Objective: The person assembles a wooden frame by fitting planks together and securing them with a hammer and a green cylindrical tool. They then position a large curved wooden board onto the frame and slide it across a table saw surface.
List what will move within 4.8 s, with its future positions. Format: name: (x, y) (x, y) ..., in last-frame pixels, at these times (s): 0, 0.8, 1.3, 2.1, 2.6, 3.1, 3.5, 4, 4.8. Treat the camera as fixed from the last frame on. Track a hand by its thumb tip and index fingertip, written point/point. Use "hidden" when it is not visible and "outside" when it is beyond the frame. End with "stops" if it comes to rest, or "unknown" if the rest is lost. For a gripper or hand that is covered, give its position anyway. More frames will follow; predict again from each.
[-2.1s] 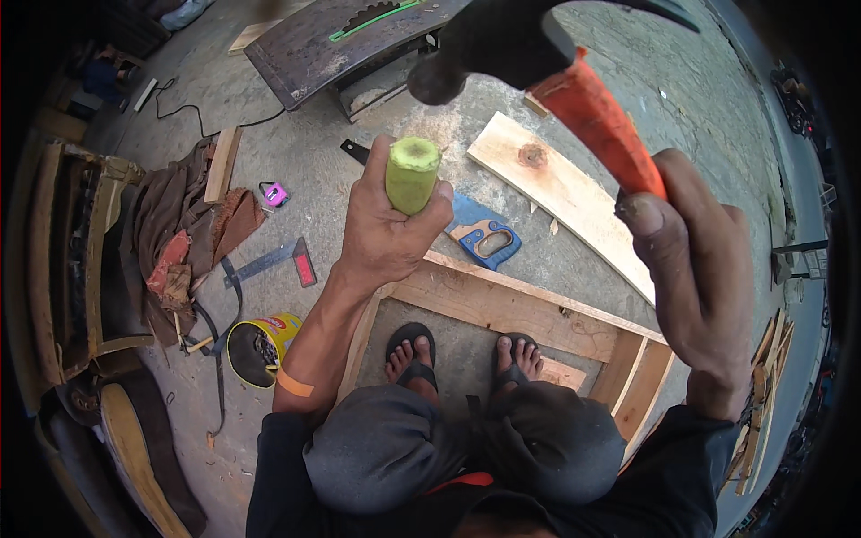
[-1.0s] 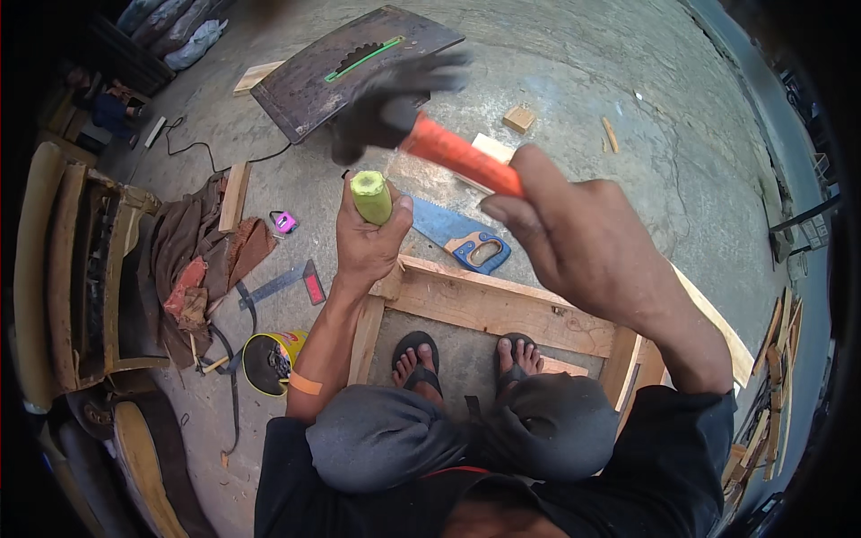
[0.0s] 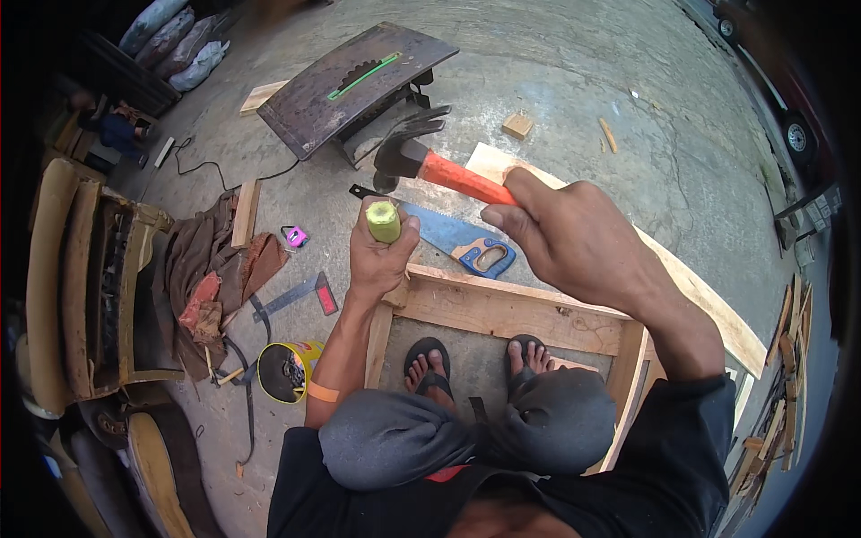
claw hammer with orange handle: (478, 187) (541, 254) (570, 260) (517, 162) (561, 73) (458, 168) (457, 62) (425, 171) (452, 207)
chisel with green handle: (385, 231) (415, 206) (372, 161) (377, 185) (386, 193) (360, 217) (351, 227) (355, 231) (358, 244)
left hand: (417, 221)/(401, 217) (444, 207)/(435, 198) (401, 153)/(384, 147) (410, 178)/(399, 177) (420, 189)/(408, 187) (392, 209)/(378, 204) (383, 212)/(370, 211) (389, 223)/(371, 221) (389, 232)/(377, 226)
right hand: (497, 211)/(527, 211) (530, 270)/(534, 279) (555, 275)/(560, 285) (526, 181)/(526, 193) (577, 89)/(562, 127) (478, 177)/(493, 171) (486, 137)/(488, 126) (458, 186)/(477, 178) (468, 208)/(489, 200)

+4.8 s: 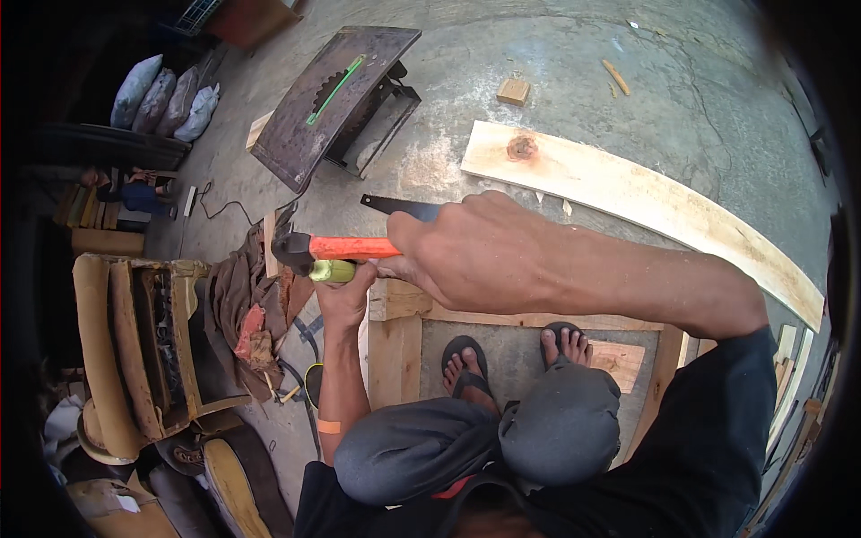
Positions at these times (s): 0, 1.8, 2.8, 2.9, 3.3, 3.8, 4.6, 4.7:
claw hammer with orange handle: (373, 247) (356, 243) (496, 234) (519, 244) (530, 246) (512, 228) (348, 246) (306, 223)
chisel with green handle: (343, 273) (339, 266) (373, 197) (348, 204) (318, 236) (317, 250) (315, 253) (311, 255)
left hand: (372, 253)/(357, 251) (370, 253)/(358, 242) (392, 176)/(380, 168) (371, 184)/(357, 179) (345, 215)/(327, 213) (349, 228)/(332, 226) (342, 233)/(331, 233) (342, 233)/(331, 233)
right hand: (387, 246)/(422, 221) (389, 267)/(423, 239) (492, 265)/(504, 260) (510, 270)/(523, 265) (514, 272)/(528, 273) (493, 262)/(514, 261) (367, 264)/(405, 223) (353, 254)/(398, 216)

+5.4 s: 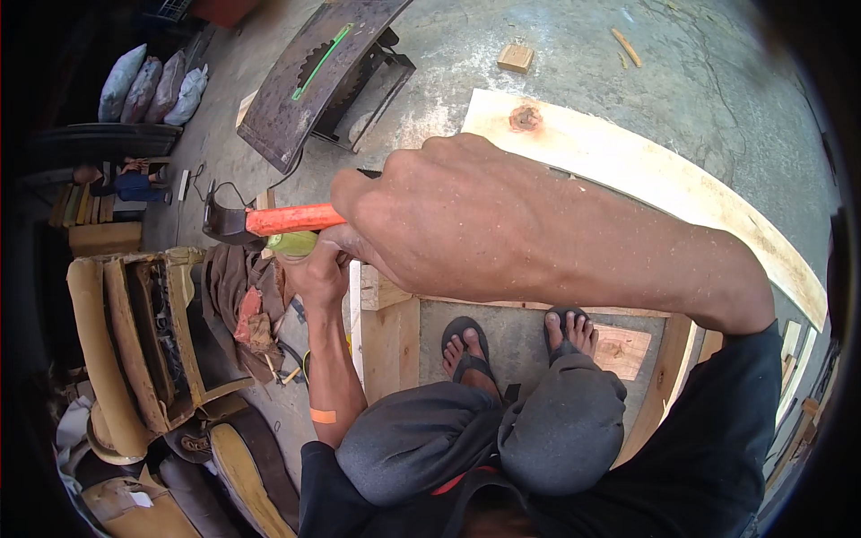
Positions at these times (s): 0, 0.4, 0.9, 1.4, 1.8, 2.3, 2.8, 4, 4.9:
claw hammer with orange handle: (316, 217) (191, 159) (316, 222) (340, 200) (269, 153) (378, 207) (637, 240) (660, 273) (652, 299)
chisel with green handle: (304, 246) (299, 245) (294, 244) (307, 259) (276, 277) (312, 265) (479, 280) (468, 248) (461, 255)
left hand: (331, 229)/(320, 211) (330, 249)/(323, 227) (336, 240)/(327, 224) (340, 251)/(332, 231) (336, 264)/(321, 235) (353, 247)/(340, 241) (505, 296)/(519, 266) (486, 252)/(496, 237) (478, 255)/(486, 245)
right hand: (341, 228)/(374, 195) (307, 224)/(328, 186) (344, 223)/(367, 190) (340, 212)/(378, 184) (345, 208)/(387, 173) (422, 229)/(448, 207) (627, 246)/(614, 264) (650, 268)/(625, 279) (612, 301)/(592, 289)

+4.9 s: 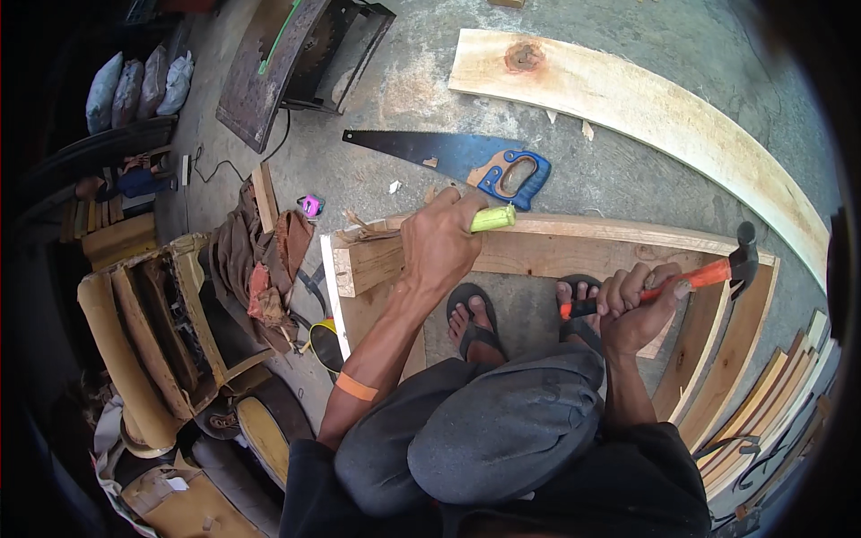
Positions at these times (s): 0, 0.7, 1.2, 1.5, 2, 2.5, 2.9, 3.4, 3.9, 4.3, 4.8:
claw hammer with orange handle: (677, 284) (611, 269) (632, 259) (620, 260) (625, 265) (623, 263) (672, 246) (561, 255) (584, 254) (584, 264) (590, 260)
chisel with green handle: (451, 226) (440, 238) (401, 174) (475, 279) (456, 240) (451, 240) (453, 216) (445, 222) (442, 276) (448, 228) (451, 251)
left hand: (471, 225)/(479, 213) (465, 242)/(473, 228) (433, 163)/(431, 154) (500, 278)/(508, 272) (481, 246)/(491, 232) (477, 241)/(483, 226) (474, 211)/(479, 198) (470, 213)/(474, 202) (467, 291)/(473, 281) (474, 234)/(478, 224) (480, 246)/(484, 239)
right hand: (630, 282)/(607, 265) (595, 283)/(579, 295) (618, 272)/(611, 282) (602, 269)/(597, 285) (607, 280)/(599, 296) (608, 276)/(598, 292) (662, 248)/(630, 264) (566, 279)/(565, 280) (574, 268)/(563, 290) (571, 281)/(560, 286) (575, 273)/(568, 285)

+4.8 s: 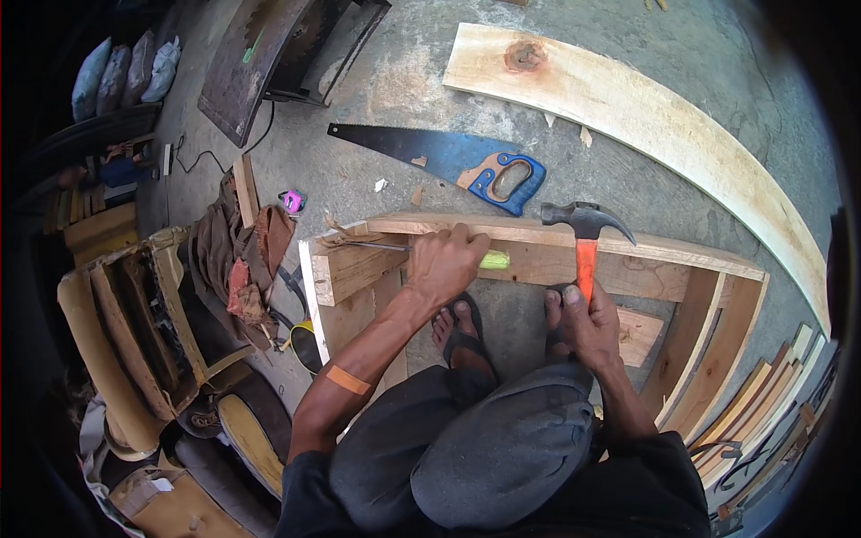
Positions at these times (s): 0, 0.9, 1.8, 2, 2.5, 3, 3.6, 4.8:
claw hammer with orange handle: (585, 273) (617, 272) (580, 280) (568, 288) (613, 264) (597, 249) (585, 250) (495, 206)
chisel with green handle: (441, 253) (449, 231) (411, 295) (430, 288) (368, 134) (308, 235) (339, 195) (328, 289)
left hand: (471, 249)/(476, 242) (469, 229)/(473, 220) (431, 318)/(444, 313) (459, 320)/(473, 310) (420, 134)/(417, 127) (326, 260)/(337, 225) (355, 216)/(353, 201) (342, 283)/(337, 248)
right hand: (570, 285)/(561, 295) (612, 283)/(587, 296) (563, 297)/(554, 303) (553, 304)/(554, 298) (595, 276)/(583, 279) (579, 265)/(577, 271) (565, 270)/(569, 283) (489, 205)/(488, 224)

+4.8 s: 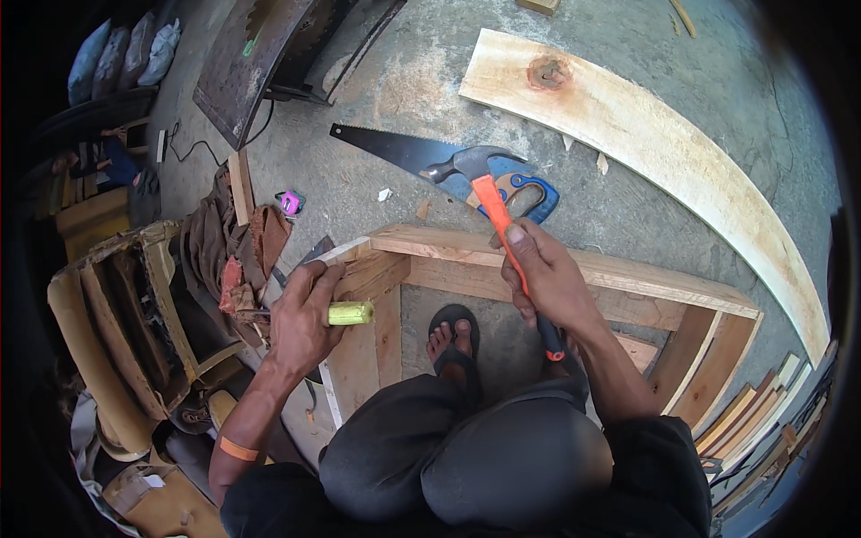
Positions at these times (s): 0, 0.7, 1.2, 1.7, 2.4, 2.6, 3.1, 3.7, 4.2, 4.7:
claw hammer with orange handle: (509, 238) (530, 245) (603, 201) (575, 195) (532, 127) (534, 115) (594, 70) (569, 154) (584, 170) (537, 113)
chisel with green handle: (331, 313) (401, 129) (421, 176) (420, 171) (416, 172) (418, 171) (419, 161) (420, 176) (395, 149) (370, 166)
left hand: (346, 306)/(342, 271) (464, 129)/(426, 142) (466, 161)/(446, 168) (457, 157)/(443, 164) (451, 159)/(438, 166) (450, 160)/(437, 167) (451, 162)/(438, 167) (450, 163)/(439, 170) (431, 132)/(418, 135) (403, 147)/(389, 148)
right hand: (505, 239)/(499, 253) (521, 249)/(517, 255) (594, 199)/(586, 216) (564, 193)/(564, 215) (539, 88)/(548, 126) (535, 99)/(544, 130) (550, 91)/(559, 125) (560, 142)/(564, 178) (577, 164)/(579, 200) (537, 98)/(538, 140)

